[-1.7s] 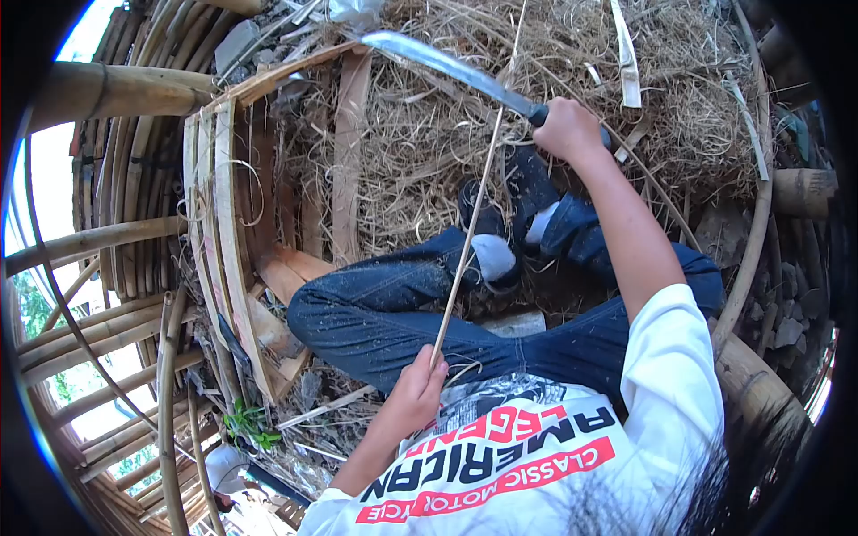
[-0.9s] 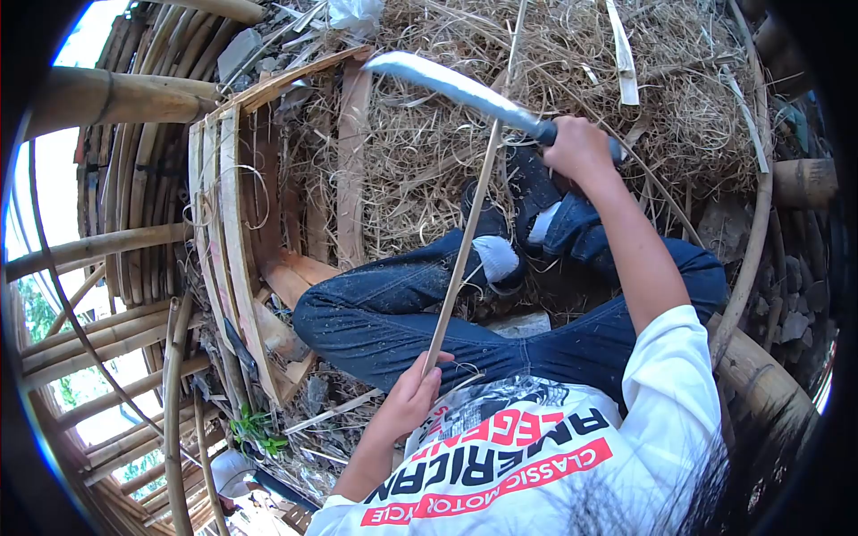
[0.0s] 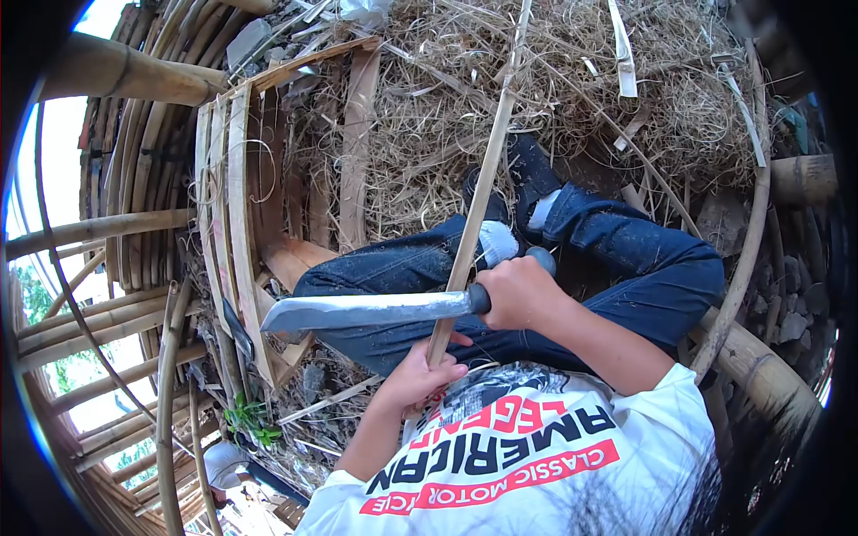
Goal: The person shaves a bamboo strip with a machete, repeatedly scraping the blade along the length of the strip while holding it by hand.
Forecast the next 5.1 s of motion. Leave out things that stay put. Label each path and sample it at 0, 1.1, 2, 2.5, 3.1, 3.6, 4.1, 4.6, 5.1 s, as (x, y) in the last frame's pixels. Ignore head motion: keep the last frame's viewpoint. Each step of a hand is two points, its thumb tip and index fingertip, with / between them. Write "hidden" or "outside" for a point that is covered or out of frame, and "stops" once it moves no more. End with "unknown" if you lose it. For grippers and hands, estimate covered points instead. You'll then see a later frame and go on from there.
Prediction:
machete with dark handle: (409, 307) (436, 298) (426, 296) (427, 254) (432, 260) (427, 266) (432, 266) (430, 233) (444, 255)
long flat bamboo strip: (484, 185) (488, 202) (487, 217) (487, 221) (481, 220) (481, 219) (490, 220) (497, 220) (486, 217)
left hand: (467, 367)/(468, 341) (475, 380)/(477, 345) (476, 387)/(469, 363) (479, 383)/(477, 357) (472, 387)/(468, 356) (474, 382)/(470, 348) (480, 384)/(472, 353) (473, 348)/(474, 359) (463, 346)/(466, 351)
right hand: (487, 307)/(492, 291) (515, 326)/(524, 314) (509, 314)/(518, 299) (504, 313)/(515, 302) (522, 298)/(530, 287) (520, 309)/(526, 301) (526, 295)/(531, 286) (521, 296)/(525, 288) (537, 283)/(544, 271)

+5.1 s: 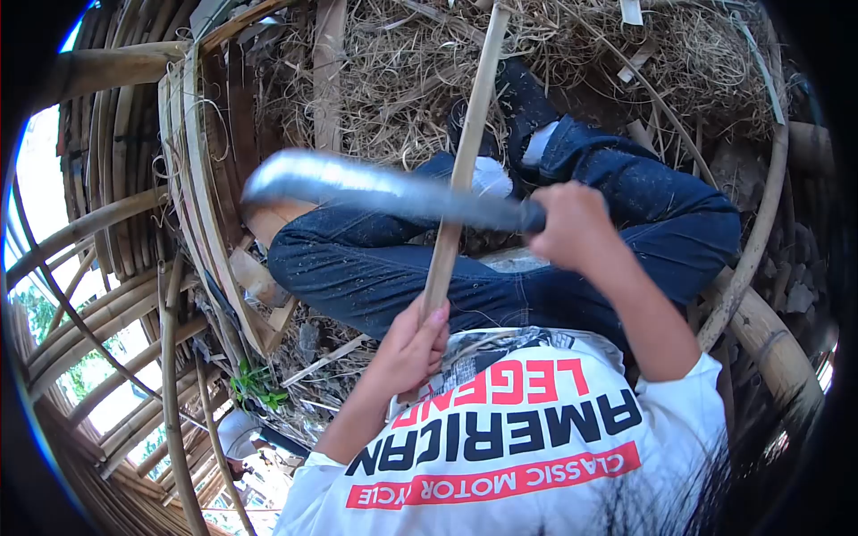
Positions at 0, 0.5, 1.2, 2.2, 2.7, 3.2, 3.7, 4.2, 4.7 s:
machete with dark handle: (422, 198) (410, 158) (391, 173) (445, 72) (408, 114) (448, 32) (453, 25) (460, 25) (467, 14)
long flat bamboo strip: (468, 151) (471, 149) (468, 137) (459, 126) (461, 116) (452, 118) (452, 108) (455, 103) (459, 89)
left hand: (447, 306)/(452, 311) (444, 311)/(447, 315) (432, 317)/(438, 322) (424, 321)/(431, 324) (422, 319)/(426, 324) (420, 313)/(423, 317) (413, 311)/(412, 318) (415, 304)/(418, 313) (412, 291)/(420, 307)
right hand: (534, 228)/(541, 214) (514, 220)/(521, 207) (506, 193)/(511, 186) (535, 117)/(542, 112) (505, 143)/(513, 131) (522, 91)/(531, 84) (525, 73)/(532, 65) (518, 81)/(527, 78) (541, 74)/(552, 69)

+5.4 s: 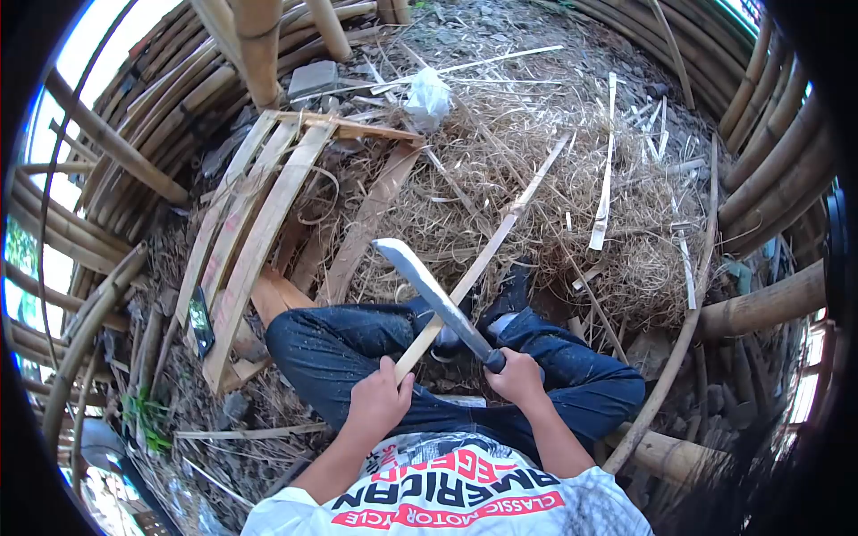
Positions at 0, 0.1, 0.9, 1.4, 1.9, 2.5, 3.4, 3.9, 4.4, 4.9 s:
machete with dark handle: (446, 310) (454, 310) (425, 323) (427, 313) (432, 309) (429, 283) (445, 260) (450, 253) (515, 225) (513, 236)
long flat bamboo strip: (479, 265) (476, 272) (470, 281) (471, 269) (469, 267) (465, 273) (481, 266) (487, 259) (493, 257) (481, 265)
left hand: (409, 372)/(392, 371) (411, 376)/(394, 371) (418, 378)/(406, 373) (409, 372)/(407, 359) (411, 366)/(408, 357) (404, 377)/(401, 368) (393, 391)/(392, 381) (401, 390)/(409, 383) (400, 400)/(404, 394) (392, 411)/(399, 403)
right hand: (487, 366)/(497, 359) (488, 370)/(497, 365) (472, 369)/(482, 364) (479, 352)/(485, 349) (482, 346)/(490, 341) (484, 329)/(491, 328) (502, 297)/(507, 294) (476, 314)/(483, 311) (530, 272)/(538, 271) (534, 288)/(541, 282)

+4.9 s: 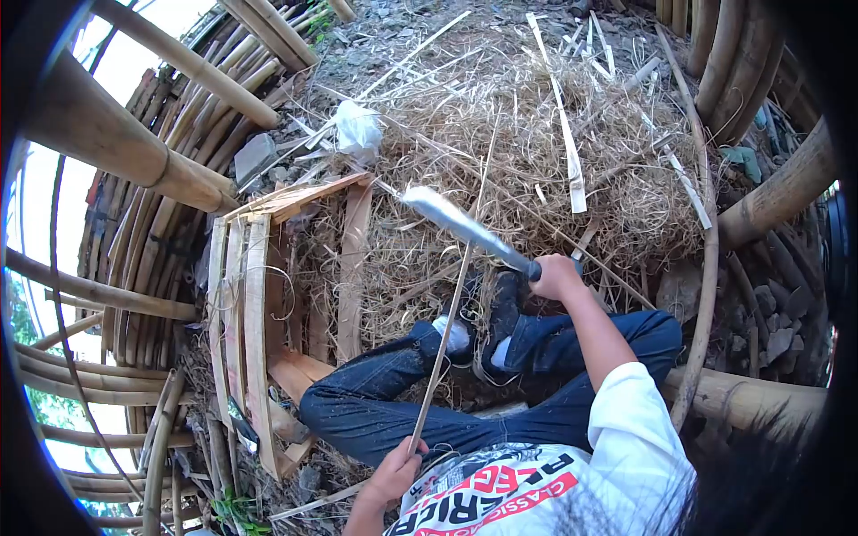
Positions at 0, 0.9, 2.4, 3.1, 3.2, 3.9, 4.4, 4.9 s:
machete with dark handle: (485, 239) (434, 350) (435, 376) (432, 373) (438, 342) (442, 343) (453, 297) (448, 286)
long flat bamboo strip: (459, 288) (459, 276) (477, 299) (473, 308) (472, 308) (480, 307) (477, 302) (473, 296)
left hand: (421, 457)/(425, 448) (412, 407)/(410, 414) (468, 412)/(459, 418) (468, 419)/(454, 420) (466, 417)/(454, 419) (464, 404)/(467, 420) (461, 402)/(462, 414) (454, 399)/(454, 412)
right hand: (527, 283)/(533, 273) (493, 385)/(496, 368) (502, 387)/(504, 369) (501, 369)/(510, 359) (509, 357)/(518, 348) (517, 352)/(525, 342) (522, 321)/(532, 313) (515, 315)/(523, 308)

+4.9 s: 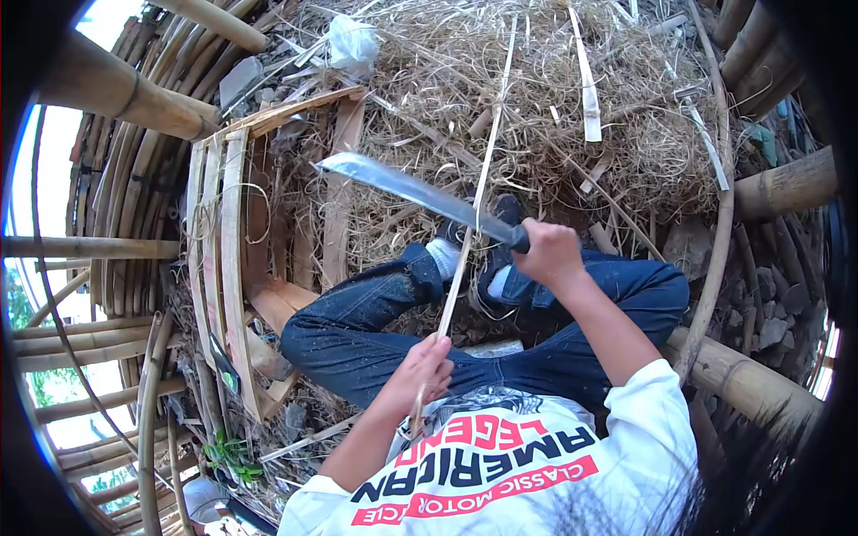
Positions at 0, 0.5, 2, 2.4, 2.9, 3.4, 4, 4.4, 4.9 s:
machete with dark handle: (445, 204) (443, 193) (448, 182) (474, 154) (446, 183) (483, 121) (410, 249) (492, 110) (534, 149)
long flat bamboo strip: (475, 214) (474, 213) (470, 218) (465, 228) (459, 205) (459, 206) (447, 215) (452, 207) (441, 208)
left hand: (448, 334)/(447, 350) (445, 336)/(444, 355) (433, 343)/(432, 368) (419, 360)/(418, 382) (412, 344)/(413, 366) (419, 340)/(422, 360) (392, 341)/(397, 371) (396, 339)/(399, 367) (380, 343)/(383, 371)
right hand: (519, 243)/(529, 235) (516, 223)/(524, 215) (521, 195)/(531, 183) (543, 170)/(549, 163) (502, 230)/(513, 214) (532, 169)/(541, 159) (489, 257)/(492, 243) (523, 167)/(527, 169) (513, 198)/(518, 206)

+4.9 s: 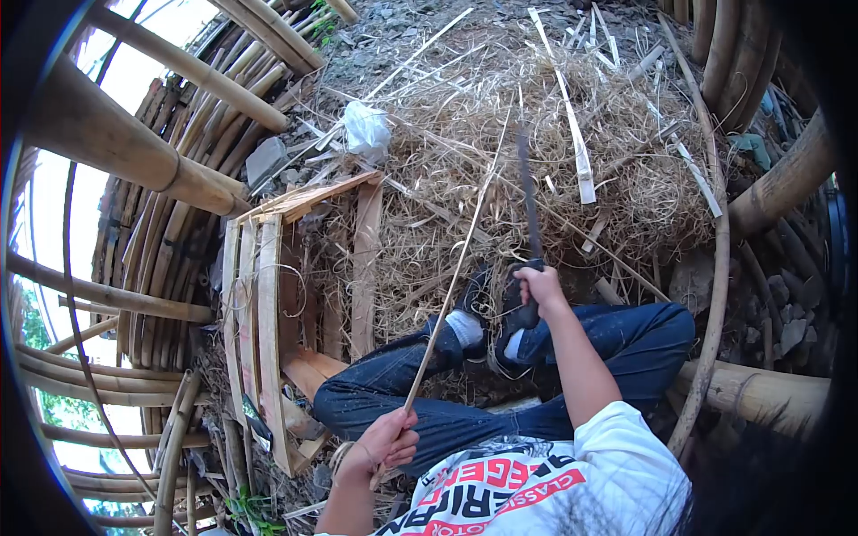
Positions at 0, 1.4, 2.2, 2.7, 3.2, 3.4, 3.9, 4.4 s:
machete with dark handle: (532, 221) (524, 294) (497, 303) (560, 275) (470, 288) (442, 311) (437, 334) (454, 291)
long flat bamboo strip: (452, 285) (450, 294) (361, 267) (426, 254) (455, 289) (461, 285) (463, 286) (460, 293)
left hand: (404, 401)/(407, 425) (398, 402)/(410, 427) (298, 416)/(317, 440) (394, 402)/(387, 405) (448, 389)/(450, 387) (453, 385)/(459, 393) (462, 394)/(463, 400) (457, 402)/(459, 405)
right hand: (518, 268)/(523, 275) (516, 342)/(525, 348) (494, 344)/(499, 351) (534, 339)/(538, 345) (502, 370)/(515, 372) (504, 370)/(513, 362) (511, 353)/(521, 344) (514, 322)/(524, 314)

